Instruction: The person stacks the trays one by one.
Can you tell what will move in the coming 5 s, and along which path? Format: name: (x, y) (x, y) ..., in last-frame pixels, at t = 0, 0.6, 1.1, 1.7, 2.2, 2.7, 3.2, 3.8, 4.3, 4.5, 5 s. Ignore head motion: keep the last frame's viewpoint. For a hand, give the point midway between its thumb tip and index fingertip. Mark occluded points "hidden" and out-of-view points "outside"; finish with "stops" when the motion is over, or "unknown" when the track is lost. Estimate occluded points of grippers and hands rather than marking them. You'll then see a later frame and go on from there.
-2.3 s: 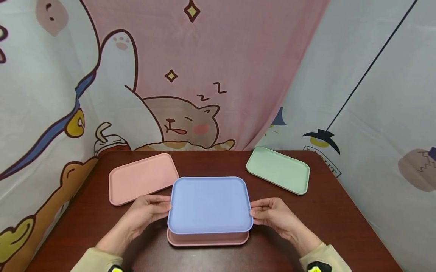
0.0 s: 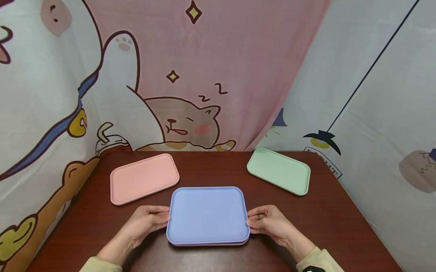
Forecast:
left hand: (175, 214) (175, 214) (177, 214) (176, 215) (174, 214) (170, 211) (169, 203) (162, 193) (146, 186) (137, 185) (116, 187)
right hand: (250, 221) (250, 221) (252, 222) (251, 223) (252, 222) (254, 213) (256, 199) (252, 186) (240, 177) (232, 174) (213, 171)

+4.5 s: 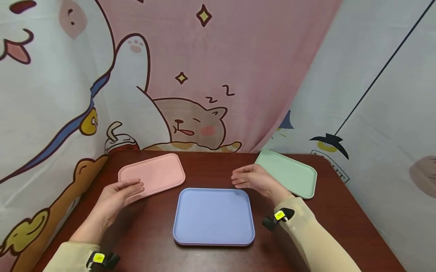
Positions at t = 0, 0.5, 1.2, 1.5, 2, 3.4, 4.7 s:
pink tray: (151, 177) (151, 177) (151, 177) (151, 177) (151, 176) (159, 175) (186, 171)
left hand: (144, 183) (124, 184) (117, 188) (118, 188) (119, 189) (129, 183) (152, 173)
right hand: (237, 175) (219, 171) (199, 171) (194, 170) (190, 172) (197, 174) (227, 177)

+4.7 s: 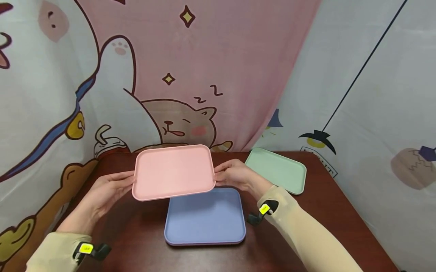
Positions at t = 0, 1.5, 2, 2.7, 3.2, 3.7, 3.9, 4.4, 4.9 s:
pink tray: (174, 172) (201, 174) (207, 182) (208, 185) (206, 190) (207, 195) (207, 197) (207, 201) (208, 207)
left hand: (141, 175) (166, 174) (173, 180) (173, 184) (171, 189) (172, 194) (172, 196) (174, 201) (174, 206)
right hand: (216, 177) (245, 184) (251, 193) (252, 196) (251, 201) (252, 206) (252, 207) (252, 211) (252, 216)

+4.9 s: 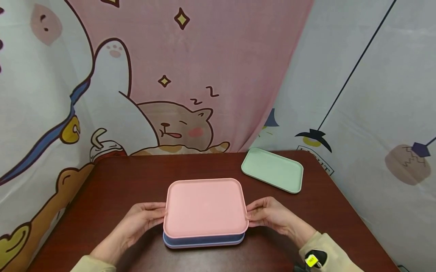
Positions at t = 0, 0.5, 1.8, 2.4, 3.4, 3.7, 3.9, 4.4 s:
left hand: (172, 208) (172, 213) (171, 215) (169, 216) (166, 216) (164, 211) (165, 207) (172, 192)
right hand: (250, 216) (248, 220) (247, 221) (248, 224) (254, 218) (256, 216) (258, 214) (269, 205)

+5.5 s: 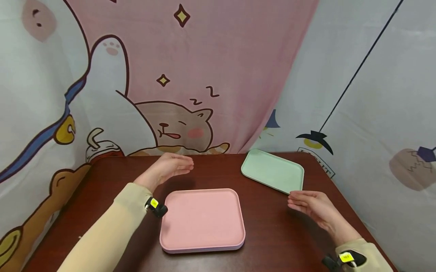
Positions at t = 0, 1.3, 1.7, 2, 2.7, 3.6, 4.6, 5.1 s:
left hand: (196, 162) (231, 164) (237, 167) (240, 166) (246, 167) (245, 167) (250, 167) (244, 167)
right hand: (295, 194) (312, 193) (312, 192) (310, 192) (310, 192) (305, 194) (311, 203) (308, 202)

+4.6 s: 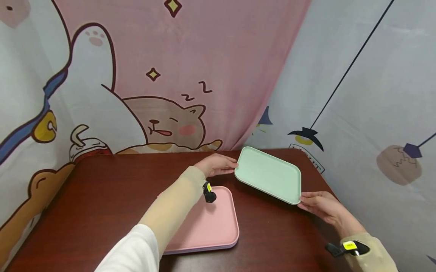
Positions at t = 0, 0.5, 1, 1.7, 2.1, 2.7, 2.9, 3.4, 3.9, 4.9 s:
mint green tray: (268, 175) (263, 175) (261, 176) (248, 179) (238, 181) (224, 187) (222, 187) (216, 191) (208, 195) (203, 199)
left hand: (243, 165) (238, 165) (234, 167) (216, 174) (205, 179) (187, 188) (185, 190) (179, 196) (170, 200) (164, 204)
right hand: (303, 199) (300, 198) (301, 196) (290, 195) (282, 196) (271, 199) (268, 200) (264, 200) (256, 204) (251, 208)

